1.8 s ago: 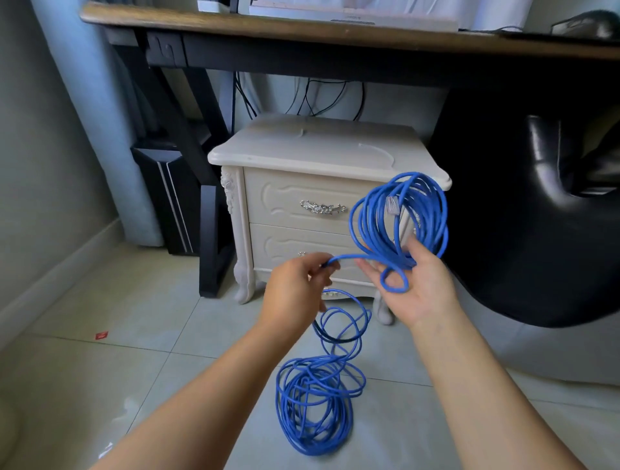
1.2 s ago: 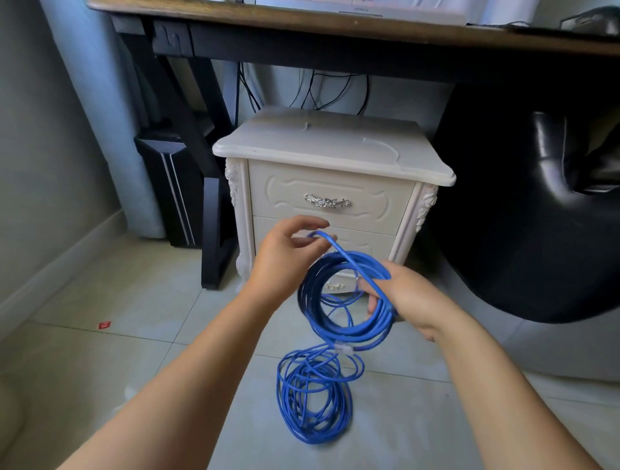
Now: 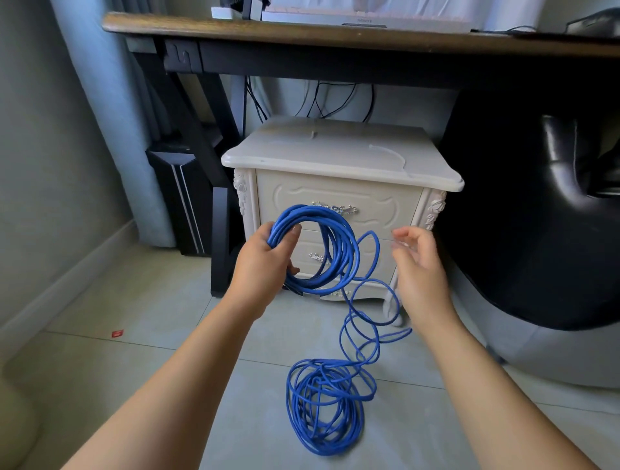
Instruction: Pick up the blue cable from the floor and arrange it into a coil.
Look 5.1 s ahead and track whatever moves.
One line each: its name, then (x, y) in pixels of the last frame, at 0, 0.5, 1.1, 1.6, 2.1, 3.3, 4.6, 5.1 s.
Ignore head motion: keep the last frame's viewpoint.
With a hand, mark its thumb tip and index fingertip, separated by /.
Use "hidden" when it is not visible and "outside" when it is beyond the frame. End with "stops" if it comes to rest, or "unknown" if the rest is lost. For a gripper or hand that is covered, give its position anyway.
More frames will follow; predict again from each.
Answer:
blue network cable: (315, 250) (333, 256) (357, 247) (334, 285) (312, 254) (337, 287) (354, 287) (334, 283)
left hand: (296, 227)/(296, 238) (316, 227)/(319, 230) (335, 238)/(339, 259) (328, 270)/(342, 248) (286, 225)/(295, 217) (332, 280)/(342, 237) (348, 297)/(343, 235) (313, 257)/(324, 248)
right hand: (393, 253)/(388, 231) (327, 290)/(335, 247) (365, 249)/(381, 238) (342, 280)/(339, 243) (311, 287)/(327, 280) (347, 276)/(356, 277) (370, 276)/(372, 269) (333, 276)/(347, 264)

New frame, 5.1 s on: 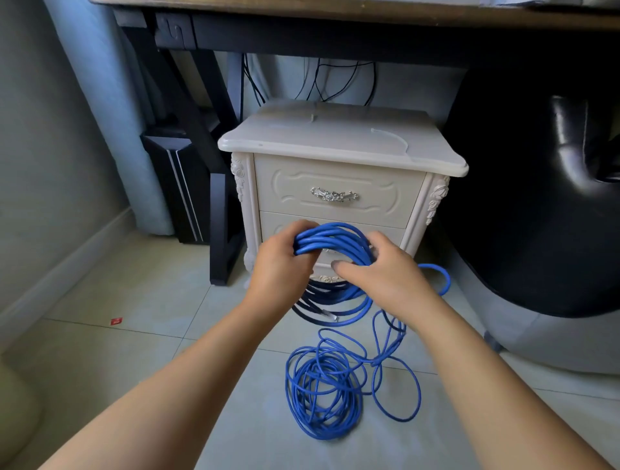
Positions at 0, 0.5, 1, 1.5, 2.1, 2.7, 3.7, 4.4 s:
blue network cable: (334, 269) (340, 255) (339, 279) (325, 246) (354, 259) (337, 278) (359, 260) (329, 283)
left hand: (313, 242)/(324, 234) (322, 241)/(323, 242) (328, 271)/(339, 221) (299, 227)/(305, 224) (350, 265)/(326, 215) (324, 247)/(321, 251) (344, 250)/(330, 220) (331, 248)/(334, 238)
right hand: (333, 262)/(348, 249) (350, 257)/(362, 244) (354, 269)/(346, 256) (327, 268)/(338, 246) (375, 257)/(367, 242) (336, 259)/(342, 240) (375, 255)/(378, 241) (353, 254)/(353, 246)

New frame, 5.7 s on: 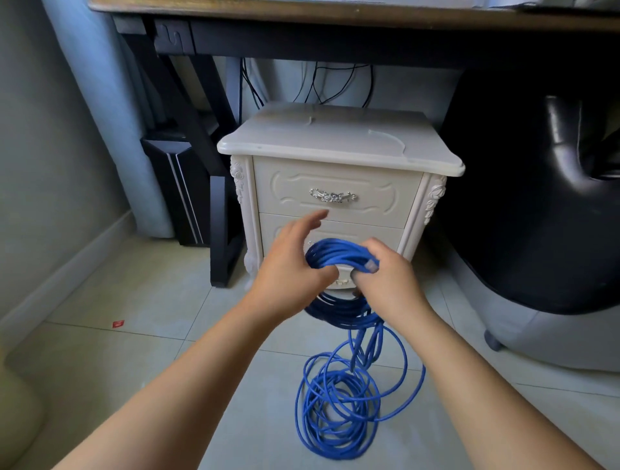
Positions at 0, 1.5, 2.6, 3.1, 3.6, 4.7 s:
blue network cable: (342, 281) (417, 221) (389, 251) (392, 251) (402, 245) (395, 253)
left hand: (332, 269)/(333, 214) (393, 310)/(352, 275) (345, 260)/(352, 250) (335, 224)/(300, 242) (339, 252)/(334, 297) (362, 253)/(345, 247)
right hand: (357, 272)/(352, 265) (420, 223)/(418, 238) (401, 246)/(401, 261) (406, 247)/(405, 259) (425, 239)/(419, 252) (417, 237)/(418, 248)

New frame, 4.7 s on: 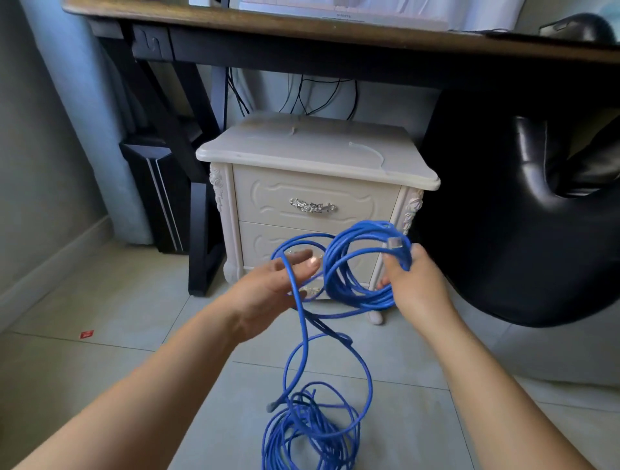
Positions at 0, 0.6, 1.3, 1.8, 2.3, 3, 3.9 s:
blue network cable: (366, 266) (332, 319) (304, 312) (276, 293) (334, 265) (387, 238) (323, 319)
left hand: (331, 266)/(319, 258) (337, 312)/(318, 313) (302, 290)/(302, 293) (274, 275)/(285, 260) (300, 244)/(316, 259) (338, 319)/(344, 323) (329, 321)/(335, 276)
right hand: (389, 250)/(390, 261) (333, 297)/(328, 293) (294, 313)/(314, 314) (366, 277)/(362, 285) (346, 248)/(354, 250) (390, 231)/(402, 242) (322, 298)/(315, 281)

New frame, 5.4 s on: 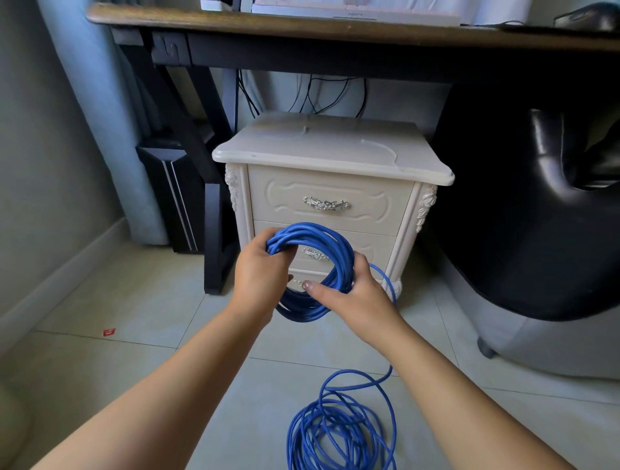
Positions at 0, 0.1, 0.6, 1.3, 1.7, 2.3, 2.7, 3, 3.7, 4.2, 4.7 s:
blue network cable: (311, 271) (311, 270) (333, 301) (321, 274) (341, 283) (332, 296) (316, 272) (334, 279) (333, 302) (319, 277) (331, 275)
left hand: (291, 242)/(299, 236) (292, 242)/(297, 238) (326, 292)/(331, 233) (300, 249)/(301, 246) (327, 270)/(322, 254) (312, 262)/(323, 257) (294, 255)/(301, 248) (316, 267)/(317, 262) (325, 297)/(350, 248) (298, 262)/(307, 249) (322, 269)/(317, 260)
right hand: (307, 281)/(330, 260) (311, 276)/(330, 259) (353, 288)/(349, 276) (323, 284)/(339, 246) (358, 273)/(360, 262) (326, 274)/(337, 270) (311, 276)/(334, 238) (338, 272)/(343, 267) (343, 290)/(337, 266) (328, 282)/(337, 266) (339, 275)/(348, 266)

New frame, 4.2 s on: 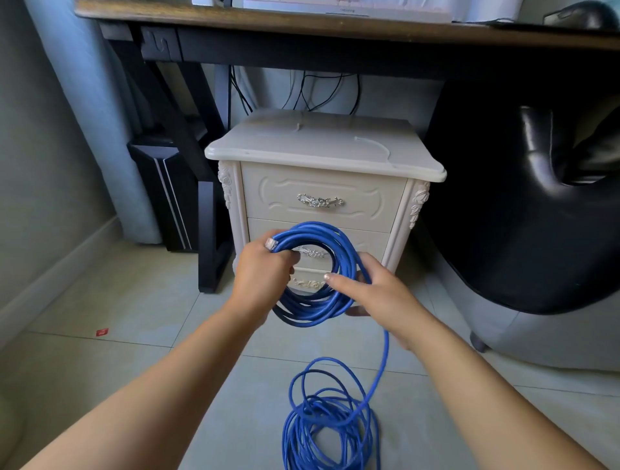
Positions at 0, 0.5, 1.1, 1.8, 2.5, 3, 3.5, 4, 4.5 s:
blue network cable: (313, 273) (324, 271) (330, 294) (323, 258) (330, 295) (320, 270) (324, 266) (334, 304) (330, 301)
left hand: (292, 258)/(301, 245) (316, 266)/(310, 257) (324, 287)/(335, 265) (304, 244)/(306, 251) (314, 283)/(334, 251) (299, 250)/(302, 246) (311, 258)/(307, 262) (326, 297)/(343, 237) (317, 266)/(316, 268)
right hand: (321, 278)/(331, 263) (333, 272)/(341, 263) (350, 281)/(337, 264) (333, 246)/(342, 234) (328, 288)/(316, 264) (334, 243)/(333, 228) (337, 274)/(341, 259) (345, 287)/(325, 268) (329, 277)/(339, 234)

